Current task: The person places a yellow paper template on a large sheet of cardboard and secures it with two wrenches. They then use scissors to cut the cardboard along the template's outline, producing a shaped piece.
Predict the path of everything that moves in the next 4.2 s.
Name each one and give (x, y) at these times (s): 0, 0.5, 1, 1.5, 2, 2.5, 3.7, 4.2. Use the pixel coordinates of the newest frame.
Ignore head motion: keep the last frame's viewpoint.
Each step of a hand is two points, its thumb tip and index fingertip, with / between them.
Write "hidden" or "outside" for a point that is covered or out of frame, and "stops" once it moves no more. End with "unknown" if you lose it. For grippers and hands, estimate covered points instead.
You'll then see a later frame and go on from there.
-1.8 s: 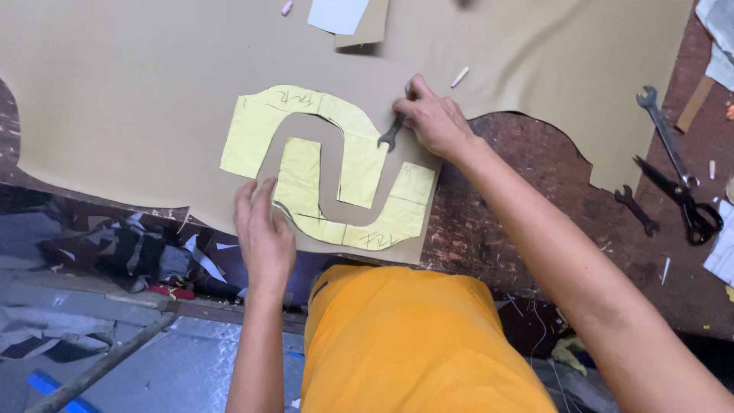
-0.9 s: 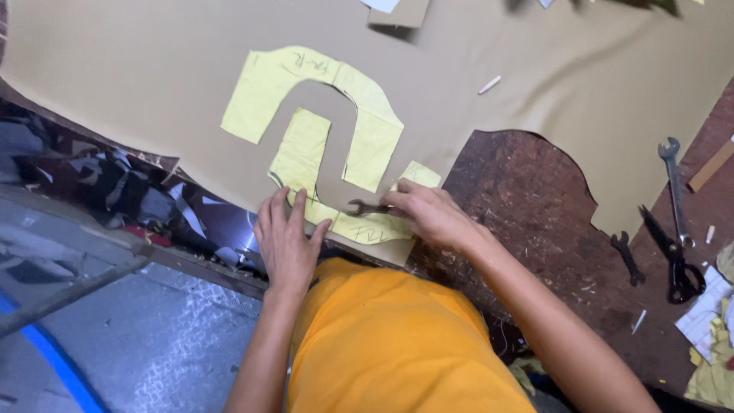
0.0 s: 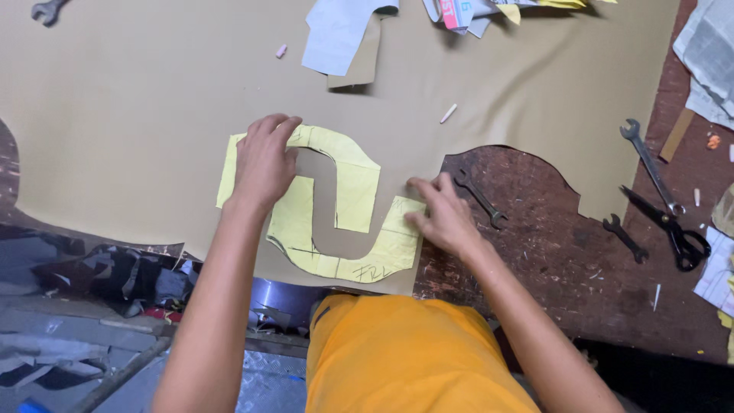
slim dark open-ended wrench: (481, 198) (481, 198) (481, 198) (481, 198) (481, 198) (481, 198) (452, 193) (353, 234)
yellow U-shaped paper template marked FR-R: (310, 137) (290, 110) (313, 232) (345, 243) (366, 239) (361, 239) (334, 252) (334, 252)
yellow U-shaped paper template marked FR-L: (337, 267) (378, 230) (516, 96) stops
left hand: (290, 151)/(297, 120) (265, 121)/(250, 112) (328, 242)/(288, 231) (348, 241)/(316, 202) (341, 243)/(309, 210) (349, 245)/(313, 209) (347, 253)/(298, 212) (345, 256)/(297, 218)
right hand: (406, 214)/(408, 181) (457, 201)/(458, 196) (583, 132)/(590, 120) (427, 240)/(440, 209) (425, 245)/(437, 206) (421, 240)/(432, 201) (489, 191)/(486, 179) (410, 220)/(395, 218)

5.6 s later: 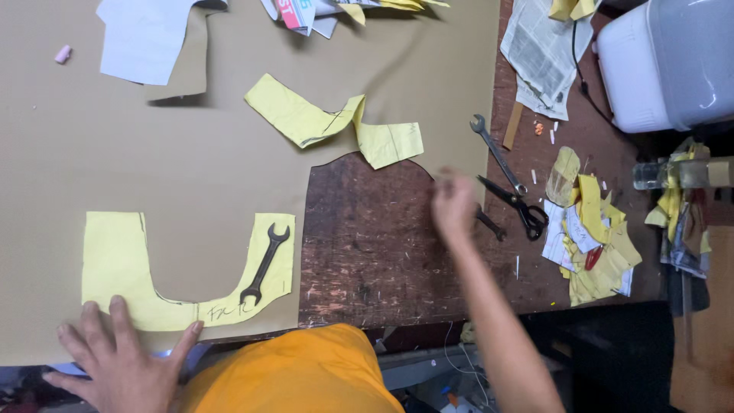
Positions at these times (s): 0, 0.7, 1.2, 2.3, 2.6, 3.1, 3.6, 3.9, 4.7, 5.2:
black open-ended wrench: (487, 221) (518, 229) (244, 258) (187, 217) stops
yellow U-shaped paper template marked FR-R: (196, 314) (196, 314) (196, 314) (196, 314) (196, 314) (240, 290) (229, 291) (240, 282) (264, 332) (264, 332)
left hand: (200, 326)/(116, 296) (216, 293)/(148, 267) (221, 283)/(171, 256) (217, 292)/(152, 258) (221, 285)/(178, 255) (240, 307)/(228, 272) (245, 316)/(237, 274) (238, 312)/(227, 271) (232, 309)/(221, 269) (231, 311)/(218, 269)
right hand: (441, 180)/(442, 167) (505, 228)/(512, 226) (256, 241)/(256, 244) (232, 224)/(233, 188) (335, 237)/(346, 214) (333, 258)/(345, 231) (321, 253)/(318, 233) (332, 254)/(332, 235) stops

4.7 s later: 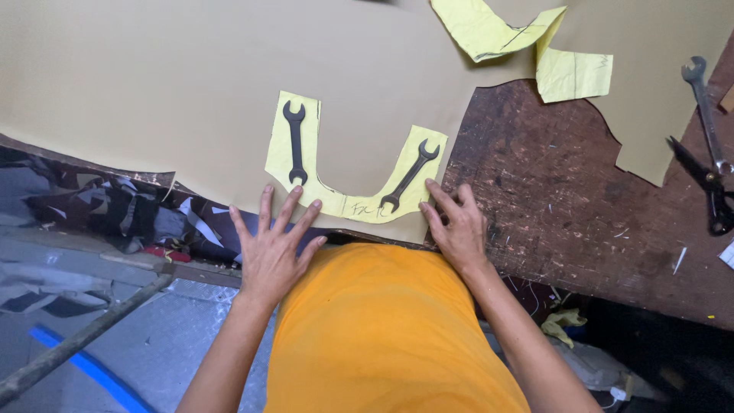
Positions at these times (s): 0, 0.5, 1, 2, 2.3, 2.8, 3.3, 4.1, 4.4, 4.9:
large black scissors: (710, 184) (710, 184) (710, 184) (710, 184) (712, 201) outside (575, 283) (499, 253) (517, 237) (504, 221)
left hand: (324, 239)/(318, 201) (323, 241)/(315, 201) (316, 234)/(306, 199) (271, 267)/(269, 261) (402, 291)/(397, 281) (428, 266)/(410, 258) (416, 269)/(409, 265) (415, 247)/(425, 247) stops
right hand: (422, 207)/(429, 183) (423, 207)/(430, 182) (439, 210)/(447, 185) (558, 243)/(563, 230) (673, 247)/(703, 216) outside (638, 307)/(621, 290) (573, 266)/(551, 248) (604, 253)/(577, 237) (587, 225)/(557, 210)

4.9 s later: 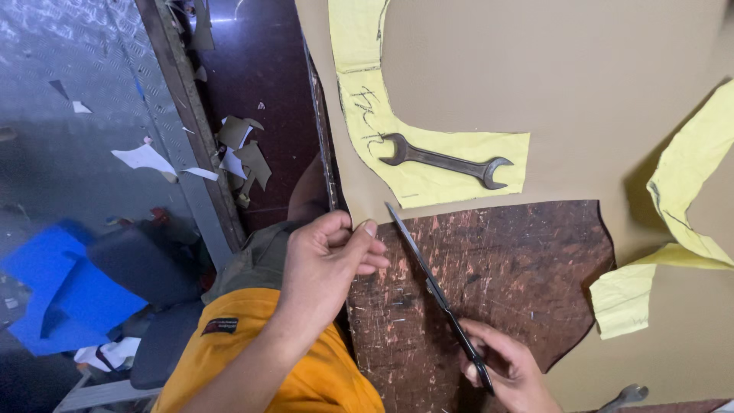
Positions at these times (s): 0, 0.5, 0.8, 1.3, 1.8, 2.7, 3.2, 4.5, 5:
large black scissors: (440, 298) (443, 297) (439, 293) (442, 288) (448, 279) (443, 260) (421, 262) (378, 251) (374, 241)
tan cardboard offcut strip: hidden hidden hidden hidden hidden (368, 221) (367, 220) (345, 229) (340, 240)
left hand: (372, 228)/(377, 238) (371, 227)/(376, 239) (371, 229)/(377, 241) (371, 232)/(375, 244) (372, 233)/(375, 244) (370, 240)/(376, 248) (370, 242)/(372, 253) (341, 263)/(340, 275) (332, 271)/(330, 284)
right hand: (468, 365)/(463, 324) (474, 363)/(467, 323) (469, 366)/(463, 324) (477, 358)/(469, 318) (497, 350)/(484, 310) (502, 336)/(486, 290) (465, 342)/(457, 297) (396, 336)/(397, 299) (390, 329)/(389, 290)

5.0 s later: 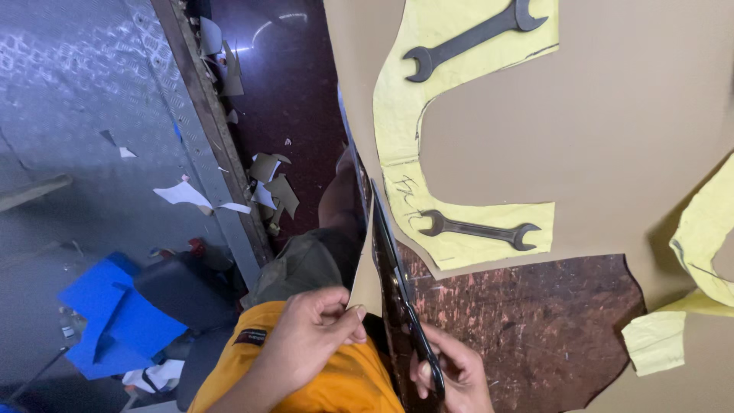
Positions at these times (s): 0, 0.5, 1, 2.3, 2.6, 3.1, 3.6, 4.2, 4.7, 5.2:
large black scissors: (403, 288) (396, 277) (391, 271) (388, 270) (385, 258) (377, 268) (366, 265) (353, 266) (358, 261) (362, 257)
tan cardboard offcut strip: (367, 279) (355, 287) (341, 296) (373, 168) (375, 164) (374, 160) (386, 169) (390, 174) (382, 166) (387, 157)
left hand: (361, 311)/(359, 321) (347, 323)/(330, 340) (326, 334)/(321, 343) (370, 183)/(359, 188) (371, 185)/(360, 188) (366, 196)/(352, 195) (367, 200)/(357, 196) (364, 201)/(350, 197) (354, 195)/(341, 191) (355, 195)/(340, 192)
right hand: (416, 363)/(413, 321) (408, 354)/(403, 317) (400, 348)/(399, 312) (393, 345)/(396, 309) (386, 334)/(386, 302) (377, 349)/(378, 311) (351, 341)/(357, 306) (335, 334)/(330, 303) (343, 335)/(344, 301) (351, 334)/(355, 299)

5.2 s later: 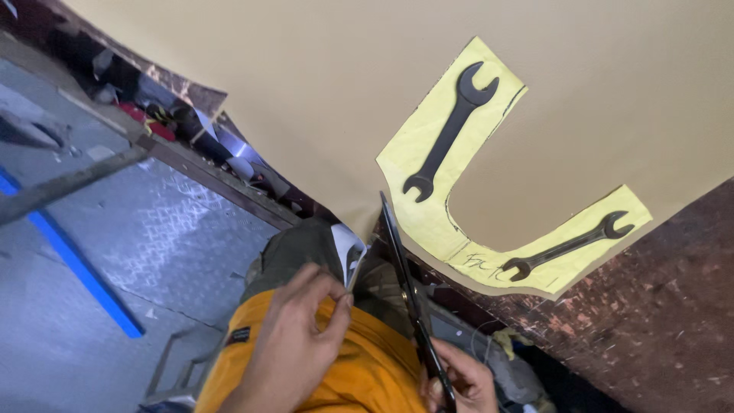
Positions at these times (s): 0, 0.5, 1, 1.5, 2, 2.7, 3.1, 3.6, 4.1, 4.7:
large black scissors: (412, 301) (415, 295) (423, 288) (426, 273) (426, 259) (441, 256) (418, 228) (407, 211) (401, 237) (542, 288)
tan cardboard offcut strip: (359, 247) (357, 240) (350, 229) (345, 225) (340, 225) (335, 232) (333, 218) (326, 222) (344, 266) hidden
left hand: (347, 298)/(335, 300) (349, 304)/(339, 305) (341, 305)/(332, 303) (341, 306)/(331, 307) (348, 312)/(339, 313) (358, 331)/(347, 330) (357, 329)/(344, 328) (362, 341)/(350, 341) (327, 343)/(327, 336) (295, 266)/(313, 242)
right hand: (430, 379)/(425, 339) (433, 367)/(433, 326) (448, 359)/(449, 316) (458, 344)/(454, 305) (465, 330)/(459, 284) (491, 317)/(472, 267) (466, 295)/(448, 244) (458, 266)/(440, 227) (458, 286)/(436, 254) (528, 336)/(517, 315)

